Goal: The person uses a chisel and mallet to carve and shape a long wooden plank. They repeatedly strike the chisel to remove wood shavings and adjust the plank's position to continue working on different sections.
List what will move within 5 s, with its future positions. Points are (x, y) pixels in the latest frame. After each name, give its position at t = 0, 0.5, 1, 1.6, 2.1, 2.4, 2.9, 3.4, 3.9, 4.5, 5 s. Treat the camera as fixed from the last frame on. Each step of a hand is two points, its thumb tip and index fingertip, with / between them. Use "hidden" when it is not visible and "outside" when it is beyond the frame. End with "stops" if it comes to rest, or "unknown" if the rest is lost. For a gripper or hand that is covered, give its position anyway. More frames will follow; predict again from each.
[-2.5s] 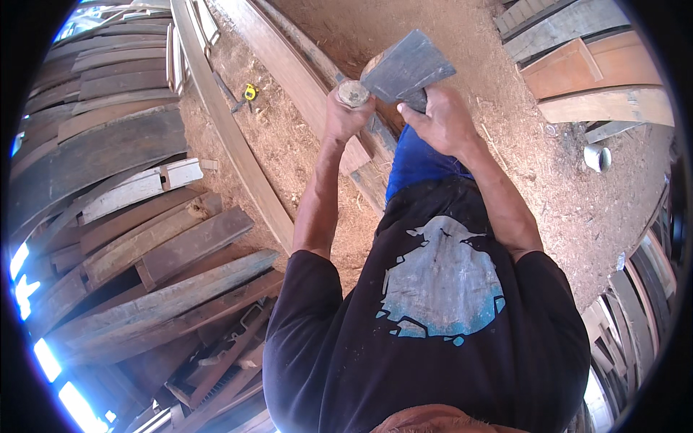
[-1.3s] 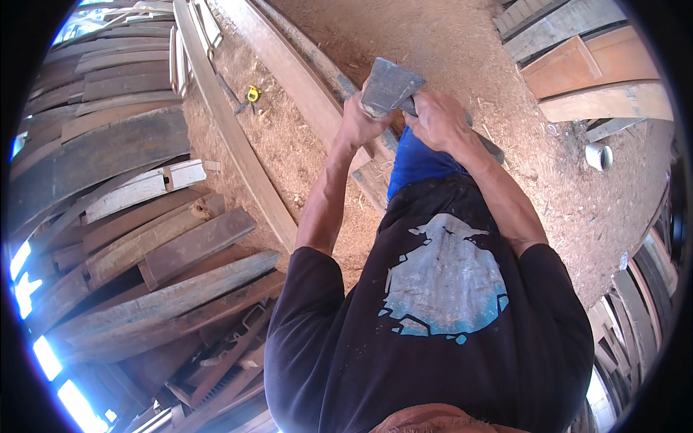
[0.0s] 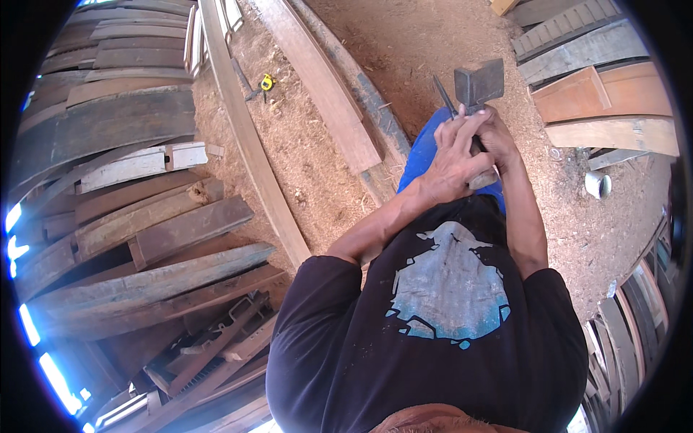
dark wooden mallet: (479, 87) (473, 87) (470, 88) (476, 87) (476, 88) (470, 90) (448, 86) (374, 50) (357, 16) (349, 24) (303, 48)
wooden-handled chisel: (463, 135) (462, 155) (460, 153) (463, 151) (462, 154) (460, 156) (449, 162) (274, 98) (296, 86) (314, 92) (318, 86)
long grooved wooden plank: (319, 76) (314, 66) (331, 75) (300, 43) (292, 57) (310, 62) (345, 137) stops
left hand: (480, 177)/(490, 160) (381, 146)/(335, 133) (376, 151)/(372, 136) (378, 145)/(356, 126) (373, 184)/(354, 164) (380, 136)/(355, 121) (431, 171)/(426, 140) (304, 86)/(291, 86) (316, 75)/(307, 77) (335, 86)/(322, 78) (337, 81)/(328, 76)
right hand: (459, 116)/(458, 116) (451, 124)/(454, 122) (450, 122)/(453, 121) (453, 121)/(456, 117) (452, 123)/(455, 120) (448, 127)/(451, 123) (431, 126)/(434, 121) (360, 107)/(369, 99) (317, 71)/(309, 46) (311, 84)/(316, 68) (332, 64)/(350, 57)

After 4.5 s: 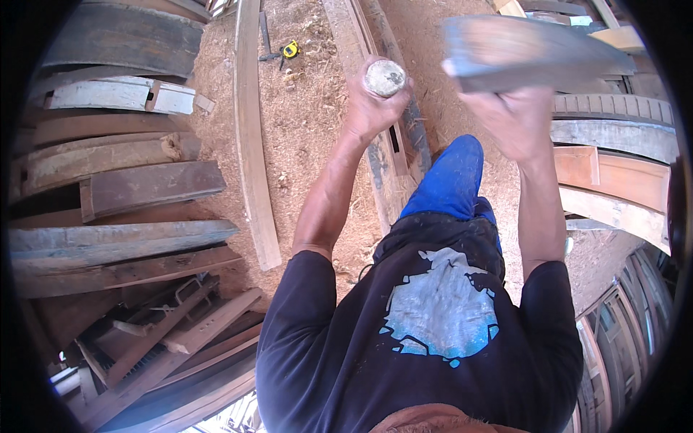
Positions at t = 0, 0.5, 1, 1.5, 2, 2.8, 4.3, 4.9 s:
dark wooden mallet: (525, 56) (409, 32) (400, 30) (407, 30) (414, 23) (414, 36) (449, 42) (395, 45)
left hand: (412, 83)/(398, 69) (414, 79)/(403, 70) (410, 71)/(400, 61) (411, 72)/(402, 60) (412, 77)/(403, 63) (417, 78)/(408, 56) (408, 82)/(395, 74) (411, 82)/(398, 72)
right hand: (446, 77)/(459, 66) (429, 63)/(453, 66) (428, 56)/(451, 60) (433, 56)/(456, 61) (437, 50)/(456, 49) (439, 70)/(453, 64) (451, 75)/(458, 63) (441, 69)/(456, 64)

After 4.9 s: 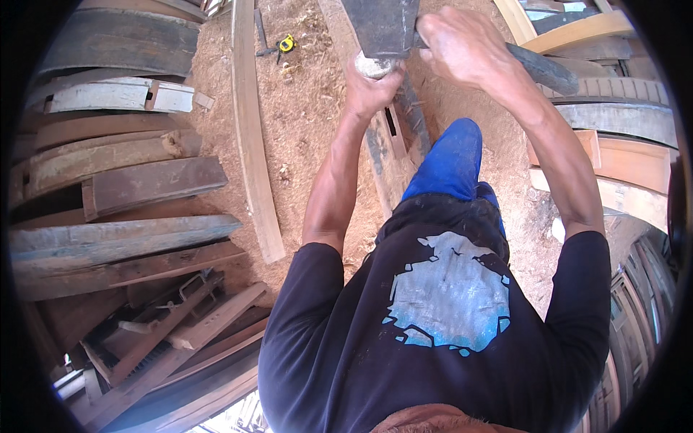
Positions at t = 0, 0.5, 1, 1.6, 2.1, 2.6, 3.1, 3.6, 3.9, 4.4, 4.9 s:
dark wooden mallet: (384, 26) (380, 20) (382, 16) (376, 31) (366, 21) (355, 21) (439, 93) (417, 125) (427, 114) (484, 103) (439, 124)
wooden-handled chisel: (375, 66) (370, 55) (365, 68) (373, 75) (360, 65) (357, 67) (377, 118) (393, 146) (457, 167) (486, 170) (462, 179)
long grooved wooden plank: (393, 126) (393, 126) (393, 126) (393, 126) (393, 126) (393, 126) (393, 126) (393, 126) (393, 126) (394, 35) (356, 71)
left hand: (404, 64)/(390, 55) (398, 57)/(387, 54) (393, 69)/(379, 63) (403, 69)/(389, 59) (391, 67)/(377, 62) (384, 66)/(373, 55) (384, 130)/(373, 97) (399, 159)/(402, 133) (461, 178)/(489, 157) (440, 157)/(408, 111) (373, 150)/(359, 133)
right hand: (431, 47)/(446, 41) (426, 35)/(438, 29) (418, 33)/(441, 27) (423, 48)/(438, 48) (420, 30)/(430, 29) (408, 35)/(414, 36) (430, 120)/(433, 117) (415, 151)/(428, 145) (433, 146)/(426, 140) (478, 134)/(472, 127) (445, 159)/(441, 146)

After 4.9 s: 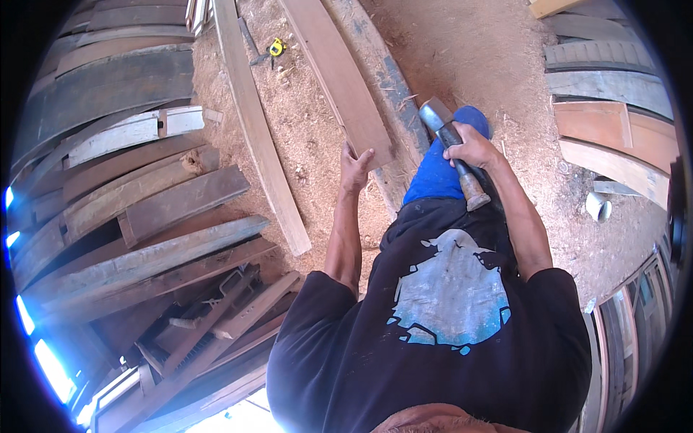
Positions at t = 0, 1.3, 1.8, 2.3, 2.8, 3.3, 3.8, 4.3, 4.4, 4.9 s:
dark wooden mallet: (437, 117) (439, 116) (438, 111) (436, 111) (493, 95) (546, 201) (538, 138) (531, 115) (529, 100) (494, 19)
wooden-handled chisel: (466, 176) (468, 175) (470, 169) (468, 170) (506, 158) (551, 233) hidden hidden hidden hidden
long grooved wooden plank: (338, 76) (335, 79) (351, 78) (349, 70) outside stops
left hand: (373, 150)/(359, 132) (382, 157)/(352, 133) (407, 146)/(374, 117) (403, 142)/(383, 109) (391, 131)/(361, 115) (396, 140)/(356, 115) (399, 140)/(357, 114) (402, 125)/(356, 115) (400, 119)/(353, 112) (356, 24)/(313, 16)
right hand: (446, 156)/(443, 140) (448, 151)/(446, 138) (450, 144)/(447, 134) (448, 144)/(446, 134) (497, 128)/(496, 117) (540, 211)/(537, 197) (545, 163)/(546, 149) (536, 135)/(534, 122) (536, 121)/(536, 113) (504, 32)/(511, 32)

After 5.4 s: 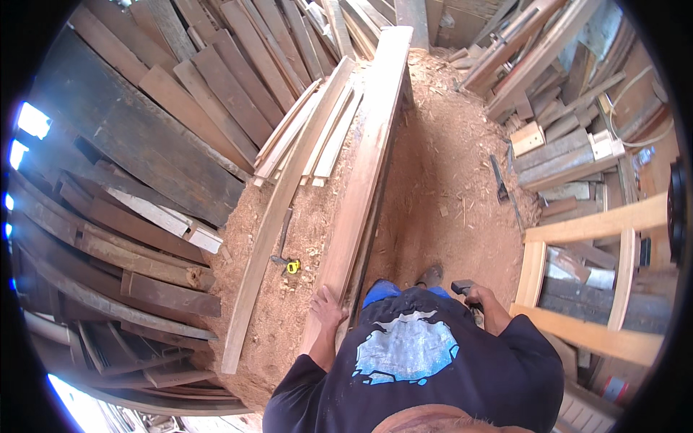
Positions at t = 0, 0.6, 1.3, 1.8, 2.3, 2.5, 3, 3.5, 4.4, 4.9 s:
dark wooden mallet: (462, 288) (471, 252) (453, 236) (468, 216) (455, 192) (447, 173) (451, 115) (474, 125) (407, 126) (411, 137)
wooden-handled chisel: hidden hidden hidden (456, 246) (432, 217) (424, 204) (403, 108) (402, 125) (392, 137) (389, 140)
left hand: (346, 308)/(325, 284) (382, 192)/(365, 168) (374, 188)/(357, 159) (368, 181)/(359, 168) (382, 174)/(381, 167) (403, 177)/(425, 156) (409, 121)/(413, 114) (410, 135)/(408, 124) (400, 145)/(406, 138) (401, 147)/(406, 139)
right hand: (466, 303)/(470, 300) (470, 265)/(477, 265) (454, 249)/(459, 252) (460, 225)/(460, 226) (441, 195)/(441, 198) (435, 181)/(433, 183) (432, 127)/(439, 129) (439, 120)/(448, 123) (405, 137)/(412, 142) (406, 149)/(414, 151)

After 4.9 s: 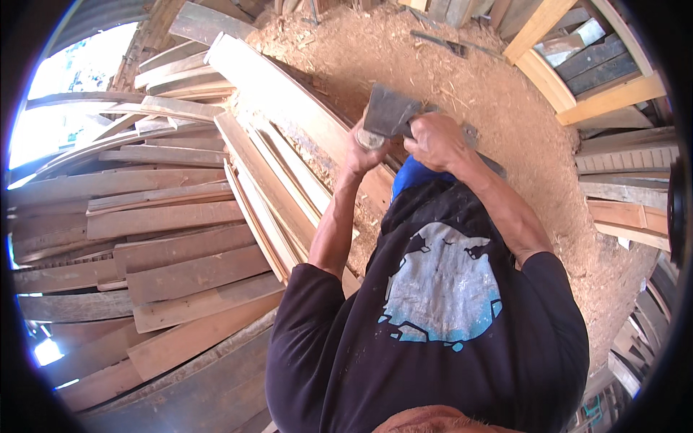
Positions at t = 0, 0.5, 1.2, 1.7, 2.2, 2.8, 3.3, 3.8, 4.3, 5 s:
dark wooden mallet: (393, 113) (456, 76) (484, 67) (390, 119) (456, 74) (441, 82) (433, 81) (427, 82) (398, 121) (465, 75)
wooden-handled chisel: (370, 139) (367, 115) (369, 116) (374, 142) (369, 112) (383, 121) (373, 120) (384, 127) (391, 145) (369, 107)
left hand: (389, 131)/(383, 117) (387, 117)/(376, 112) (388, 121)/(380, 114) (397, 135)/(394, 119) (388, 112)/(379, 109) (398, 125)/(394, 117) (392, 122)/(382, 118) (402, 131)/(396, 121) (409, 139)/(407, 131) (390, 109)/(380, 104)
right hand: (407, 132)/(412, 122) (438, 111)/(436, 98) (454, 100)/(452, 89) (405, 140)/(413, 130) (436, 107)/(436, 95) (428, 105)/(431, 96) (423, 116)/(430, 108) (417, 117)/(423, 107) (417, 146)/(426, 138) (448, 108)/(447, 96)

